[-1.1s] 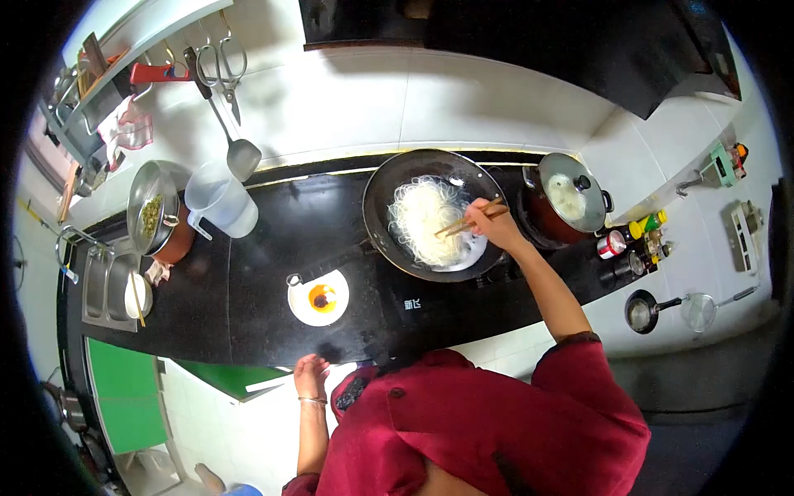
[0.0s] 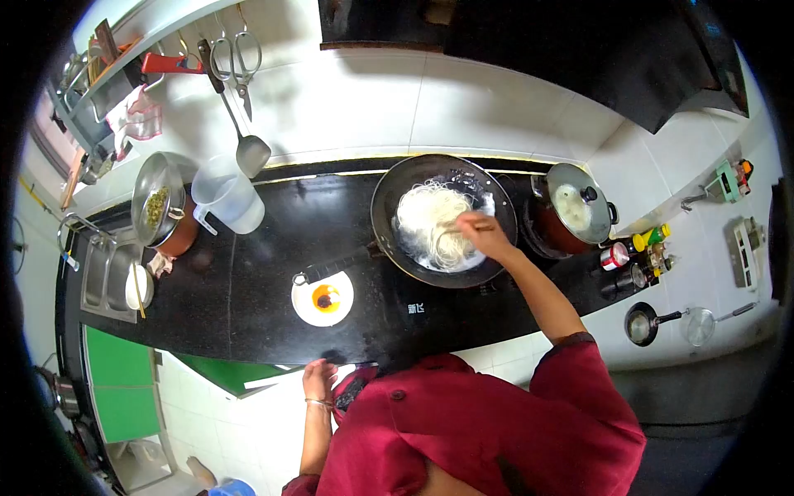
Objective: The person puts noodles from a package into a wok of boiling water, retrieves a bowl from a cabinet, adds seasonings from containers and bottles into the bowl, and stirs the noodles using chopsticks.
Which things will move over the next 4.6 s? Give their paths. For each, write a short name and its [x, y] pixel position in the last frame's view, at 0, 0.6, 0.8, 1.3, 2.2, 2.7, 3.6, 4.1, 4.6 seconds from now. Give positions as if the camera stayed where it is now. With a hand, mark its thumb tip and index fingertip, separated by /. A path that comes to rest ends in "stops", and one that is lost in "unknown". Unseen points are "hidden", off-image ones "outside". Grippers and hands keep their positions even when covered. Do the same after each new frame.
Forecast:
pair of wooden chopsticks: [457, 224] [462, 206] [457, 213] [499, 200] [501, 240] [474, 259] [455, 243] stops
left hand: [318, 362]/[322, 360] [320, 364]/[320, 360] [320, 362]/[322, 359] [322, 359]/[325, 355] [162, 285]/[163, 287] [142, 225]/[144, 228] [151, 215]/[151, 212] [152, 214]/[152, 212] [149, 214]/[148, 217]
right hand: [464, 222]/[462, 226] [465, 192]/[459, 200] [462, 200]/[456, 207] [515, 189]/[506, 192] [511, 236]/[508, 235] [488, 254]/[491, 257] [467, 237]/[472, 247] [464, 239]/[469, 247] [463, 238]/[466, 243]

